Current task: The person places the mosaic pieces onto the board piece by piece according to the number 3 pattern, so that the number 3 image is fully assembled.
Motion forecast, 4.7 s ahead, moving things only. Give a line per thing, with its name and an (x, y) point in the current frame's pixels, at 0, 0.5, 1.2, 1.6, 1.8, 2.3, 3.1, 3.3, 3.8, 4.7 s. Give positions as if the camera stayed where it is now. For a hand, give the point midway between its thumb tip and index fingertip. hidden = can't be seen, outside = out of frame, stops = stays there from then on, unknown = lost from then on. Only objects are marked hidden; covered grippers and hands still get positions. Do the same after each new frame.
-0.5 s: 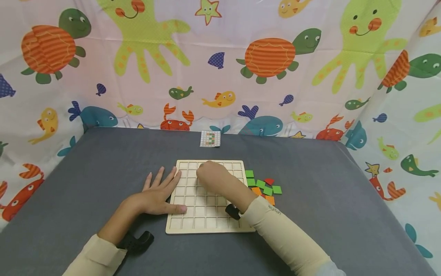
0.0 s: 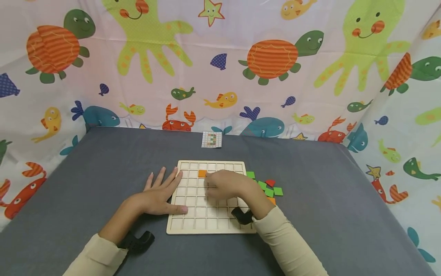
green square tile: (251, 175) (251, 175) (250, 173) (250, 173) (246, 172) (236, 171) (218, 174) (215, 174) stops
right hand: (213, 192) (253, 172) (259, 172) (260, 171) (255, 172) (242, 173) (227, 175) (223, 176) (216, 172) (257, 175)

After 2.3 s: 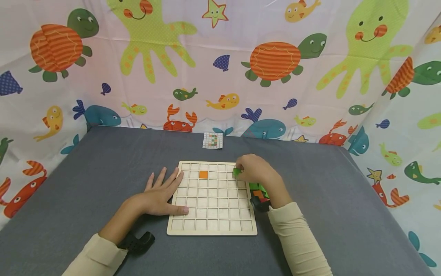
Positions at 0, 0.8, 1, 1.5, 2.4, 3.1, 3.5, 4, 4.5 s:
green square tile: (237, 172) (219, 175) (216, 175) stops
right hand: (244, 174) (228, 176) (224, 177) (218, 173) (258, 177) (270, 181) (262, 173) (262, 173) (259, 170)

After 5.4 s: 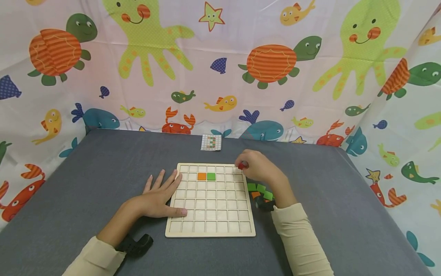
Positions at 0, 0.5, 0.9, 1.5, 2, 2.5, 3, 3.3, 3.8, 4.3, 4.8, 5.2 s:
red quarter-circle tile: (243, 165) (234, 171) (228, 176) (222, 176) stops
green square tile: (261, 188) (261, 188) (261, 188) (261, 188) (261, 188) (261, 188) hidden hidden hidden hidden (252, 182) (248, 182)
right hand: (242, 168) (231, 175) (228, 179) (225, 177) (224, 176) (253, 180) (266, 183) (264, 181) (261, 181) (261, 181) (256, 180) (254, 181)

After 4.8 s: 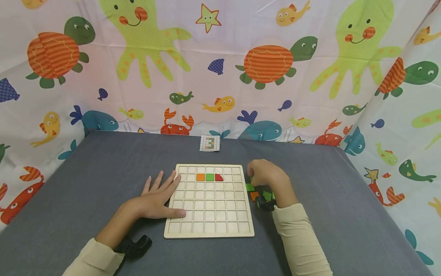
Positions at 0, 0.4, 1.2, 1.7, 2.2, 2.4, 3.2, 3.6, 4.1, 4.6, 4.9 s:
green square tile: (251, 182) (247, 182) (239, 182) (234, 182) (229, 182) (227, 182) (221, 184) stops
right hand: (254, 180) (252, 181) (242, 183) (236, 183) (229, 185) (227, 185) (223, 186) (223, 185) (225, 182) (245, 187) (253, 197)

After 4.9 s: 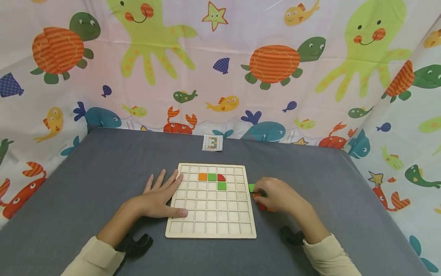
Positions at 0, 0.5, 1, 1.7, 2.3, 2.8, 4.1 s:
orange square tile: (256, 195) (257, 197) (254, 195) (249, 195) (242, 195) (235, 195) (226, 195)
right hand: (256, 198) (258, 200) (255, 198) (248, 196) (242, 197) (235, 197) (227, 198)

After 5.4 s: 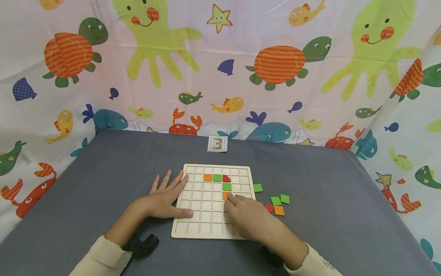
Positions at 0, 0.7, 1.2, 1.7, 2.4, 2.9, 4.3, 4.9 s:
green square tile: (258, 188) (259, 189) (260, 193) (256, 192) (239, 195) (227, 196) (217, 196) (217, 196)
right hand: (230, 209) (263, 195) (267, 195) (260, 195) (243, 197) (229, 198) (225, 196) (224, 199)

